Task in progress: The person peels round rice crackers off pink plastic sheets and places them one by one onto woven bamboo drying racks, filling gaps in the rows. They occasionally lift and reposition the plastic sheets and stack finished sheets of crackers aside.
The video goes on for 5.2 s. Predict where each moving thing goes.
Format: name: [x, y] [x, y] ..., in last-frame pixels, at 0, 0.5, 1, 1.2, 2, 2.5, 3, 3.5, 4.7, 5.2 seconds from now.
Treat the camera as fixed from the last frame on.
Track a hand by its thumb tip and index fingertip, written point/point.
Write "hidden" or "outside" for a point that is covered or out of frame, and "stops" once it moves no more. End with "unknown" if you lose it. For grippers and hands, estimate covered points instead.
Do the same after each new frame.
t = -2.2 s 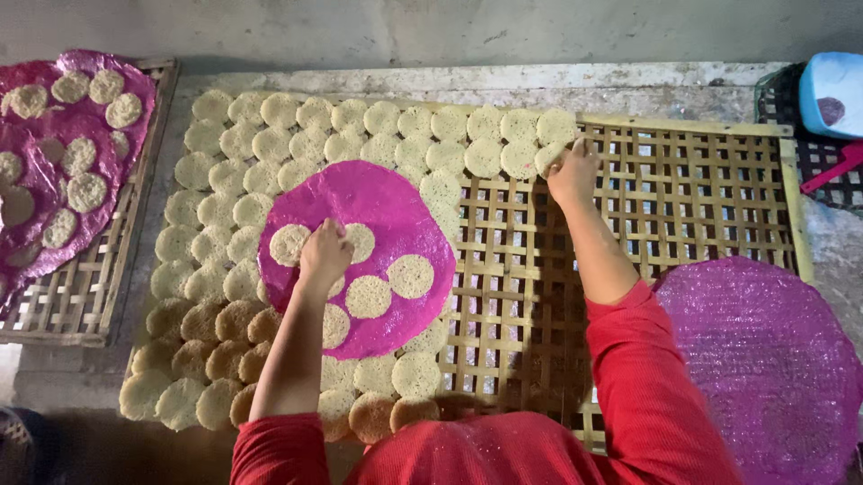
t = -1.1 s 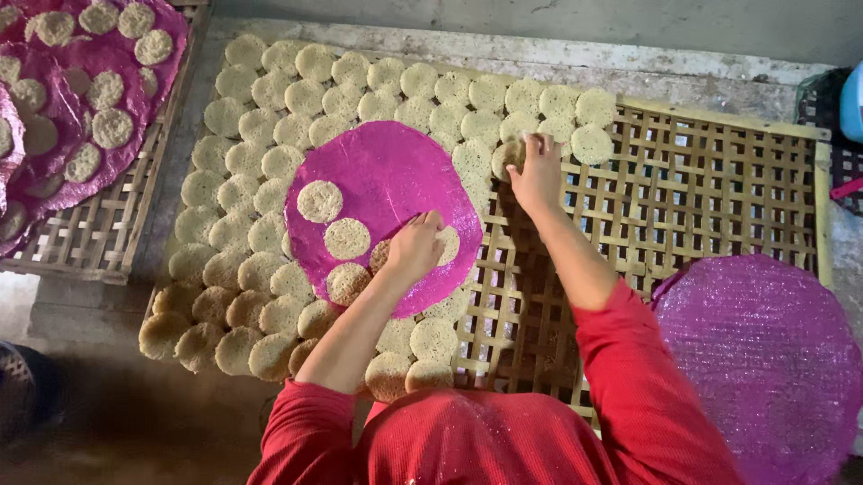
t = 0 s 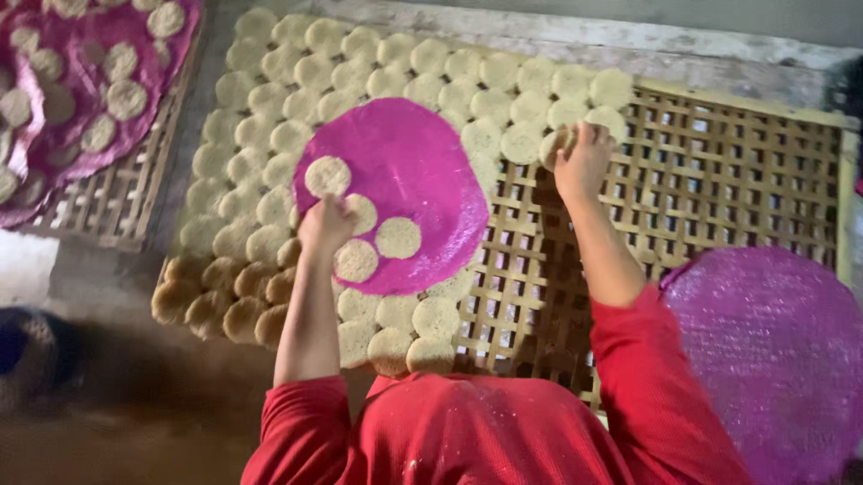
round pink plastic sheet: [391, 195] [391, 195] [391, 195] [391, 195] [391, 195] [391, 195] [391, 195] [391, 195] [437, 199] [752, 317]
round rice cracker: [357, 213] [539, 179] [594, 159] stops
round rice cracker: [328, 176] [328, 176] [326, 178] [336, 175] [512, 178] stops
round rice cracker: [398, 237] [398, 237] [398, 237] [398, 237] [399, 237] [428, 244] [547, 188] stops
round rice cracker: [355, 260] [355, 260] [355, 260] [355, 260] [355, 260] [355, 260] [358, 258] [376, 259] [589, 197] [589, 197]
left hand: [357, 214]/[346, 210] [383, 197]/[372, 176] [314, 181]/[291, 161] [331, 171]/[316, 155] [391, 238]/[383, 215] [436, 251]/[433, 242] [362, 255]/[347, 227] [381, 272]/[383, 261] [491, 262]/[501, 243] [463, 287]/[465, 265]
right hand: [553, 150]/[566, 127] [548, 174]/[546, 166] [592, 158]/[610, 138] [586, 156]/[602, 137] [512, 176]/[520, 161] [479, 220]/[481, 219] [554, 186]/[559, 165] [501, 238]/[495, 233] [537, 219]/[536, 207] [802, 346]/[823, 354]

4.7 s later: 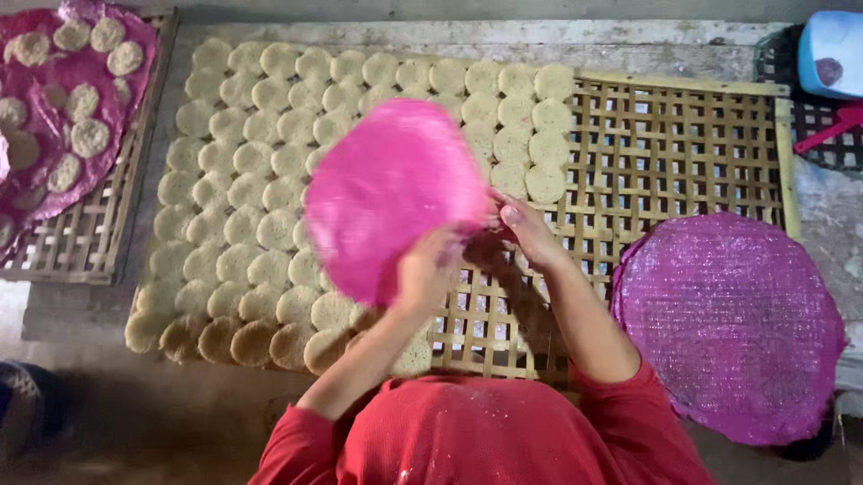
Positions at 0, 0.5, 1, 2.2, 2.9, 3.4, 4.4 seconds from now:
round pink plastic sheet: [396, 199] [711, 281] hidden hidden hidden hidden hidden
dark pink plastic sheet: hidden hidden hidden [31, 178] outside [34, 143] outside
round rice cracker: hidden hidden hidden [10, 132] outside [44, 109] outside
round rice cracker: hidden hidden hidden [50, 152] outside [59, 147] outside
round rice cracker: hidden hidden hidden [52, 192] outside [58, 176] outside
round rice cracker: hidden hidden hidden [70, 231] outside [48, 216] outside
left hand: [456, 255]/[464, 235] [430, 282]/[429, 259] [221, 328]/[215, 310] outside outside outside outside
right hand: [497, 210]/[496, 199] [763, 304]/[785, 310] [469, 228]/[507, 211] [56, 137]/[64, 126] outside [58, 129]/[72, 130] outside

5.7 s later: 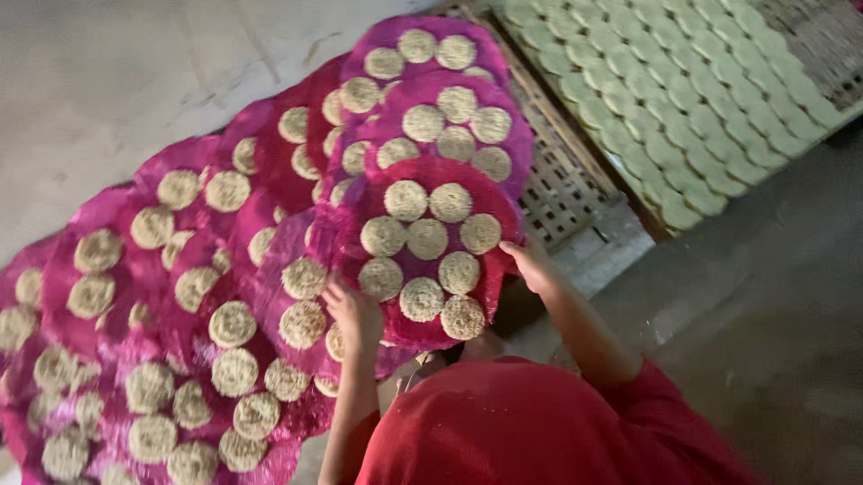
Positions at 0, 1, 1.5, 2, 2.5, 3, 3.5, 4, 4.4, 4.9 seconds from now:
dark pink plastic sheet: [429, 251] [512, 247] [787, 9] [725, 90] [733, 75] stops
round rice cracker: [406, 199] [490, 186] outside [684, 51] [673, 55] [713, 34] [744, 15] [753, 9] [767, 3] [767, 3]
round rice cracker: [450, 202] [575, 180] outside [753, 53] [739, 63] [739, 63] [711, 79] [720, 73] [771, 45] [757, 37]
round rice cracker: [426, 238] [538, 217] outside [726, 74] [727, 74] [728, 74] [728, 74] [728, 74] [728, 74] [678, 96]
round rice cracker: [480, 233] [585, 248] [850, 12] [788, 72] [800, 77] stops
round rice cracker: [458, 272] hidden hidden [757, 101] [772, 96] [786, 91] stops
round rice cracker: [383, 236] [487, 183] outside [697, 58] stops
round rice cracker: [380, 279] [445, 197] outside [676, 77] [680, 86] stops
round rice cracker: [421, 299] [500, 274] [791, 26] [703, 112] stops
round rice cracker: [462, 317] [573, 321] [853, 69] [742, 140] [753, 137] stops
left hand: [364, 288]/[335, 272] [465, 180]/[449, 179] outside [660, 59]/[645, 62] [676, 65]/[656, 62] [720, 43]/[699, 30] [704, 85]/[688, 68] [714, 75]/[703, 69] [753, 62]/[735, 58] [662, 103]/[642, 105]
right hand: [496, 240]/[492, 225] [654, 179]/[615, 178] outside [765, 96]/[747, 97] [822, 81]/[805, 90] [741, 26]/[723, 43] [743, 5]/[730, 4] [742, 14]/outside [773, 33]/[758, 35] [753, 43]/[756, 19]

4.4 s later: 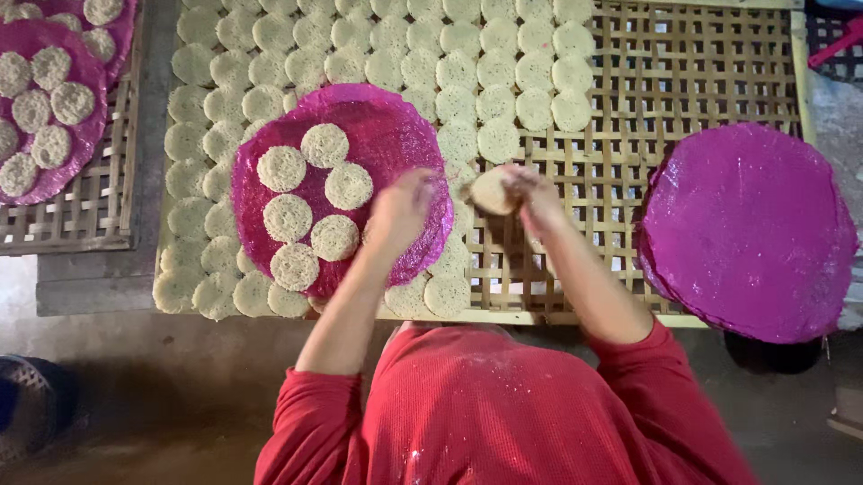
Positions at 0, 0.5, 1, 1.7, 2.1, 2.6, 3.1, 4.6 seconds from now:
round rice cracker: [494, 191] [488, 174] [495, 174] stops
round rice cracker: [348, 186] [350, 184] [454, 196] [488, 209] stops
round rice cracker: [385, 236] [385, 236] [385, 236] [391, 234] [456, 245] [484, 251] stops
round rice cracker: [334, 237] [334, 237] [334, 237] [334, 237] [334, 237] [338, 235] [416, 267] [486, 290]
round rice cracker: [324, 145] [324, 145] [324, 145] [324, 145] [324, 145] [324, 145] [324, 145] [437, 159]
left hand: [423, 194]/[419, 178] [343, 183]/[318, 172] [444, 211]/[431, 175] [382, 230]/[376, 219] [449, 254]/[444, 240] [333, 233]/[317, 214] [419, 277]/[417, 261] [422, 166]/[417, 153]
right hand: [505, 179]/[496, 172] [492, 179]/[499, 152] [485, 184]/[461, 192] [500, 210]/[505, 185] [491, 230]/[471, 232] [489, 261]/[494, 235] [483, 256]/[462, 264] [450, 148]/[438, 153]

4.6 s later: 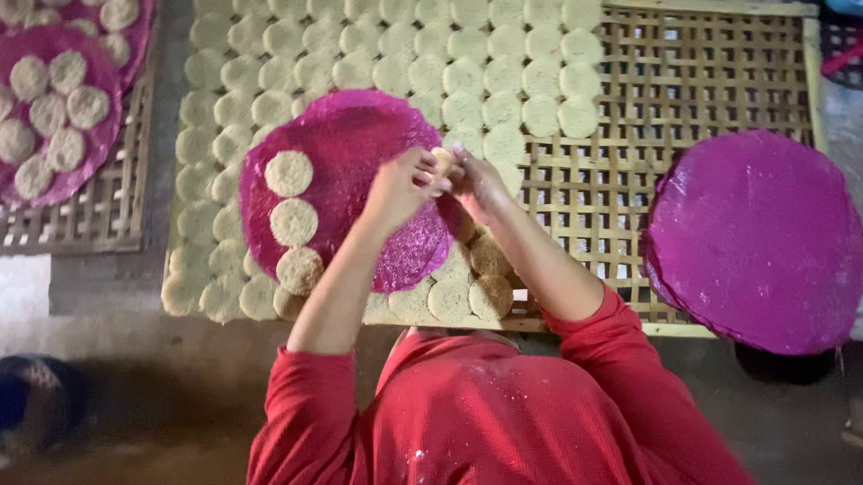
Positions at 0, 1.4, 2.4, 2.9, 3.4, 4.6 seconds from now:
dark pink plastic sheet: [345, 193] [345, 193] [383, 190] [350, 189] stops
round rice cracker: [444, 164] [541, 153] stops
round rice cracker: [289, 174] [590, 152] [580, 152] stops
round rice cracker: [293, 221] hidden [444, 205] [533, 189] hidden [539, 186]
round rice cracker: [299, 269] hidden hidden [359, 261] [344, 259] [529, 227]
left hand: [429, 172]/[424, 159] [336, 188]/[307, 170] [450, 222]/[437, 202] [345, 242]/[273, 208] [309, 252]/[280, 230] [449, 246]/[436, 215]
right hand: [456, 153]/[445, 159] [585, 146]/[584, 137] [451, 202]/[441, 202] [537, 188]/[543, 175] [534, 192]/[552, 164] [541, 229]/[545, 208]

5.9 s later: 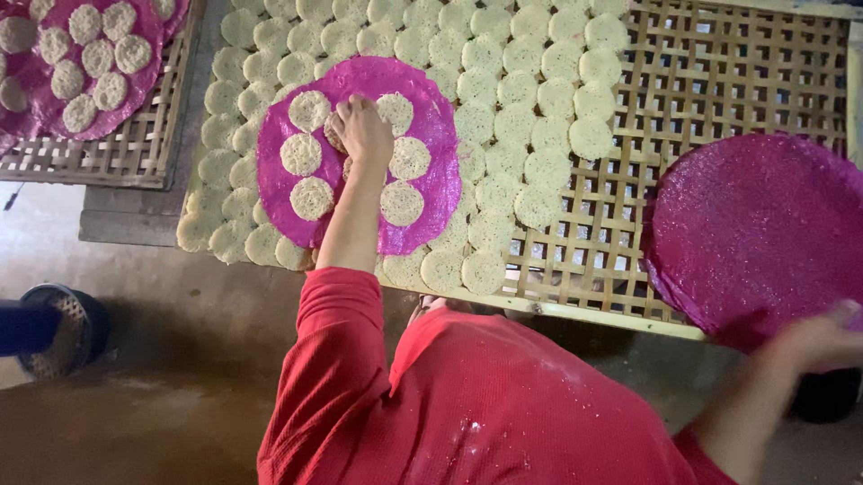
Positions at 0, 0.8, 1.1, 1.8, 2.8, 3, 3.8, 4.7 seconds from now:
round rice cracker: [392, 115] [526, 242] [525, 246] [528, 244] [528, 244] [528, 244] [528, 244] hidden
round rice cracker: [407, 158] [407, 158] [406, 157] [523, 281] stops
round rice cracker: [401, 203] [401, 203] [401, 203] [409, 202] [597, 184] [582, 172] stops
round rice cracker: [337, 129] [337, 129] [337, 129] [337, 129] [337, 129] [350, 130] [541, 198] [580, 210]
round rice cracker: hidden [369, 169] [369, 169] [369, 169] [369, 169] [369, 169] [369, 169] [393, 198]
left hand: [385, 115]/[364, 92] [419, 158]/[401, 122] [395, 155]/[386, 142] [416, 205]/[408, 171] [376, 122]/[355, 98] [345, 127]/[334, 101] [448, 193]/[441, 167] [403, 202]/[402, 186]

